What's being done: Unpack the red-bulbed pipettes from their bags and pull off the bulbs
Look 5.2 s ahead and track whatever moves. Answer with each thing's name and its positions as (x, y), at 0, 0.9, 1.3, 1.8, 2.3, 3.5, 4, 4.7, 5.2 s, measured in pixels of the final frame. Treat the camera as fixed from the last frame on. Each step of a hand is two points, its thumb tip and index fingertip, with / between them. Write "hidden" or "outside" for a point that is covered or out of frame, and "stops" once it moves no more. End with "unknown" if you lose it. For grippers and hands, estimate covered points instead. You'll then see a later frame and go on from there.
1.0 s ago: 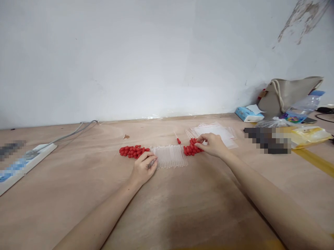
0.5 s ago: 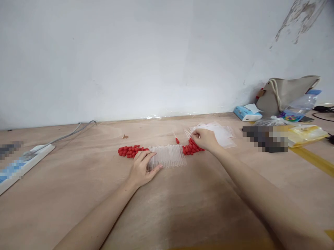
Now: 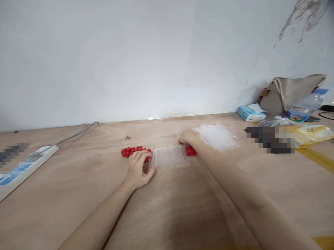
clear pipette tube: (178, 135) (173, 170) (170, 169) (155, 155) (157, 160) hidden hidden hidden hidden
red rubber bulb: (180, 150) (178, 169) (184, 166) (191, 143) (193, 141) hidden hidden hidden hidden
clear pipette tube: hidden hidden hidden hidden hidden (189, 134) (182, 128) (171, 166) (170, 168)
red rubber bulb: hidden hidden hidden hidden hidden hidden (182, 132) (178, 165) (178, 168)
left hand: (155, 165)/(153, 157) (167, 172)/(171, 170) (160, 170)/(163, 168) (153, 157)/(158, 151) (162, 164)/(165, 159) (158, 161)/(159, 158) (155, 160)/(155, 150) (164, 166)/(165, 165) (163, 167)/(165, 166)
right hand: (182, 141)/(183, 140) (181, 170)/(178, 168) (186, 166)/(186, 167) (195, 146)/(192, 141) (192, 142)/(192, 143) (191, 140)/(191, 135) (180, 131)/(178, 132) (177, 166)/(180, 165) (178, 168)/(182, 169)

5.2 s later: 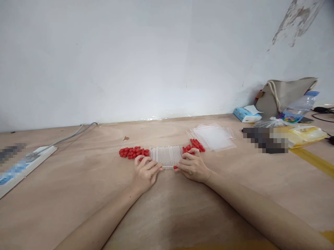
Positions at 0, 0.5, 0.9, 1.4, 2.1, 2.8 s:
clear pipette tube: (168, 167) (151, 155) (153, 158) hidden hidden hidden
red rubber bulb: (175, 167) (187, 149) (198, 133) (192, 140) hidden hidden
red-bulbed pipette: hidden hidden hidden hidden (186, 135) (171, 168)
left hand: (160, 167)/(163, 166) (149, 159)/(154, 151) (156, 156)/(158, 157) (163, 163)/(162, 159) (155, 158)/(156, 156) (165, 168)/(169, 166)
right hand: (175, 168)/(179, 169) (192, 157)/(186, 151) (199, 134)/(200, 135) (192, 140)/(195, 142) (187, 138)/(188, 135) (176, 168)/(176, 167)

